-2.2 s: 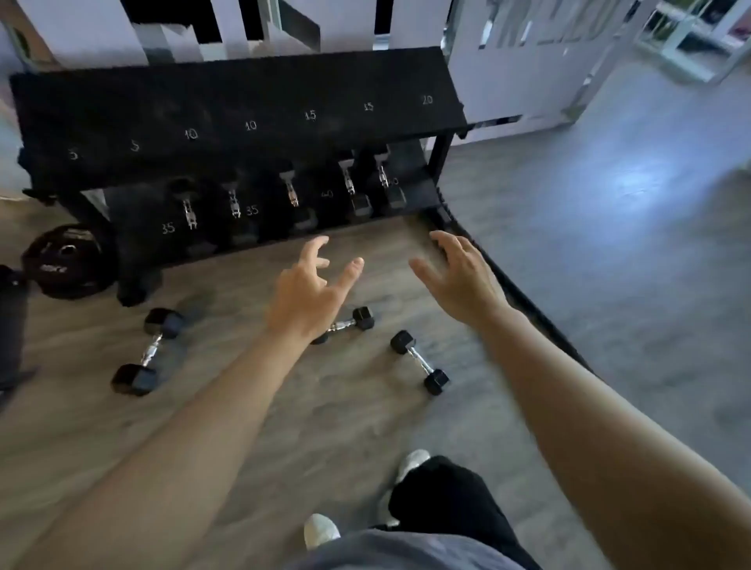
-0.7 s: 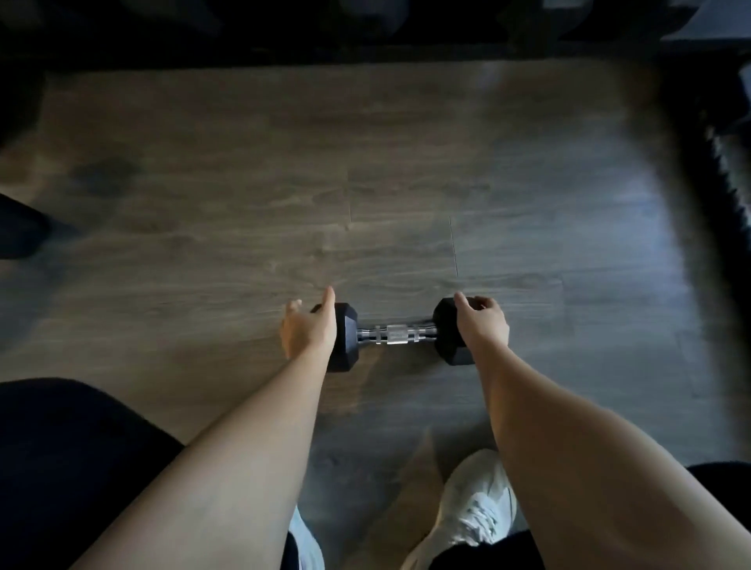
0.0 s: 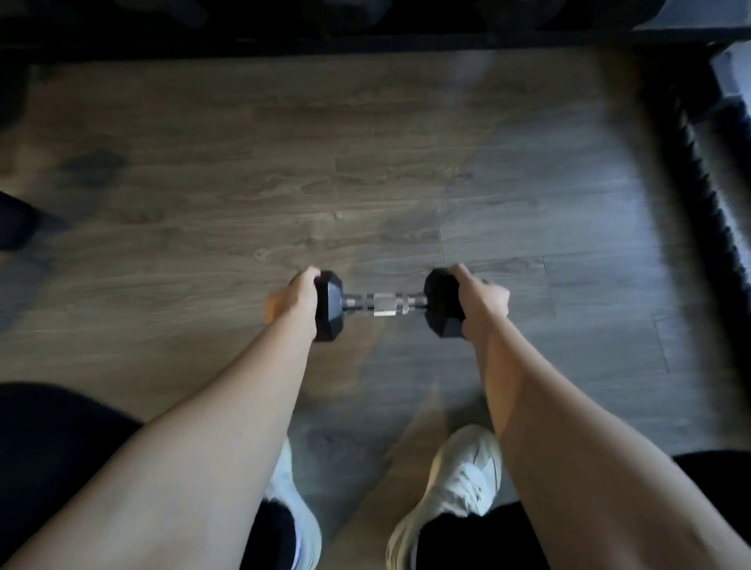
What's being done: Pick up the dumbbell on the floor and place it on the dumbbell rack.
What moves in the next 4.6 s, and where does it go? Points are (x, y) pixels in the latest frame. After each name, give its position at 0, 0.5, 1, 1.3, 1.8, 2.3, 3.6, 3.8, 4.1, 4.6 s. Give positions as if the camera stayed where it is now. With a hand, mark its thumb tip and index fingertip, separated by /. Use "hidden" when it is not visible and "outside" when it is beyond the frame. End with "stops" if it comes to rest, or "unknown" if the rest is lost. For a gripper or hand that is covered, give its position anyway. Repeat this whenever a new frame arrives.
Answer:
small black hex dumbbell: (385, 306) hidden hidden hidden outside hidden hidden hidden hidden hidden

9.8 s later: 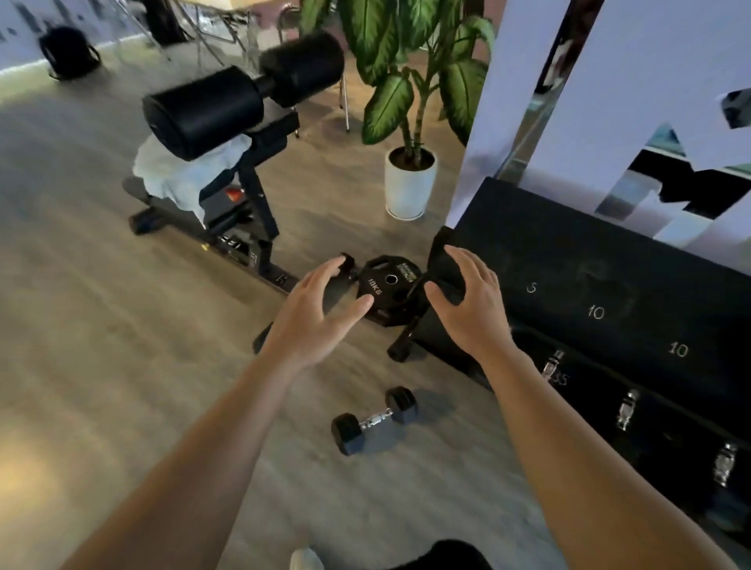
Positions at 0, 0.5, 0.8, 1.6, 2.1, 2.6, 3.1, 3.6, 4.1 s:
large black hex dumbbell: (375, 420) (375, 420) (375, 420) (375, 420) (375, 420) (375, 416) (375, 414) (405, 385) (445, 332)
left hand: (367, 296)/(342, 257) (429, 261)/(426, 242) (488, 272)/(491, 263) (456, 370)/(451, 372) (417, 414)/(421, 411) (411, 414)/(408, 411) (408, 409)/(406, 411) (438, 371)/(438, 372) (478, 307)/(481, 299)
right hand: (429, 282)/(448, 246) (488, 285)/(513, 271) (532, 319)/(562, 321) (404, 429)/(410, 448) (370, 454)/(370, 462) (354, 447)/(353, 450) (353, 442)/(353, 445) (390, 420)/(391, 425) (445, 369)/(441, 366)

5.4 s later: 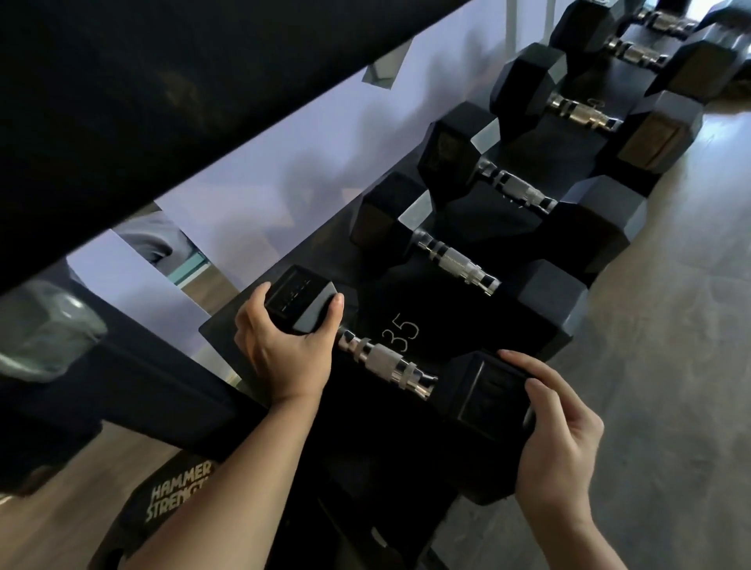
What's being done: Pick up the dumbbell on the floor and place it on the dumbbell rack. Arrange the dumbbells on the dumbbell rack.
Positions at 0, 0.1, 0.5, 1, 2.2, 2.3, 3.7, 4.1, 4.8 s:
large black hex dumbbell: (385, 363) (375, 357) (368, 361) (367, 361) (465, 441) hidden hidden hidden hidden
left hand: (340, 299)/(273, 282) (334, 291)/(269, 274) (331, 293)/(266, 270) (296, 274)/(263, 270) outside unknown
right hand: (530, 384)/(507, 361) (517, 381)/(491, 356) (488, 396)/(470, 365) (458, 352)/(451, 346) outside unknown

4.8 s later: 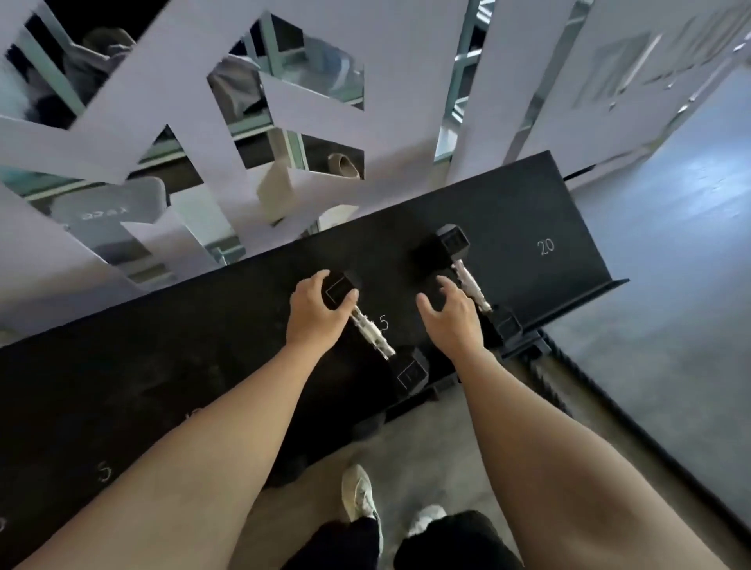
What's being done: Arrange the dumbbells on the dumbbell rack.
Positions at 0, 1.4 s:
small black hex dumbbell: (371, 333) (386, 330)
left hand: (354, 289)/(328, 271) (435, 234)/(412, 219)
right hand: (419, 294)/(440, 277) (473, 301)/(471, 296)

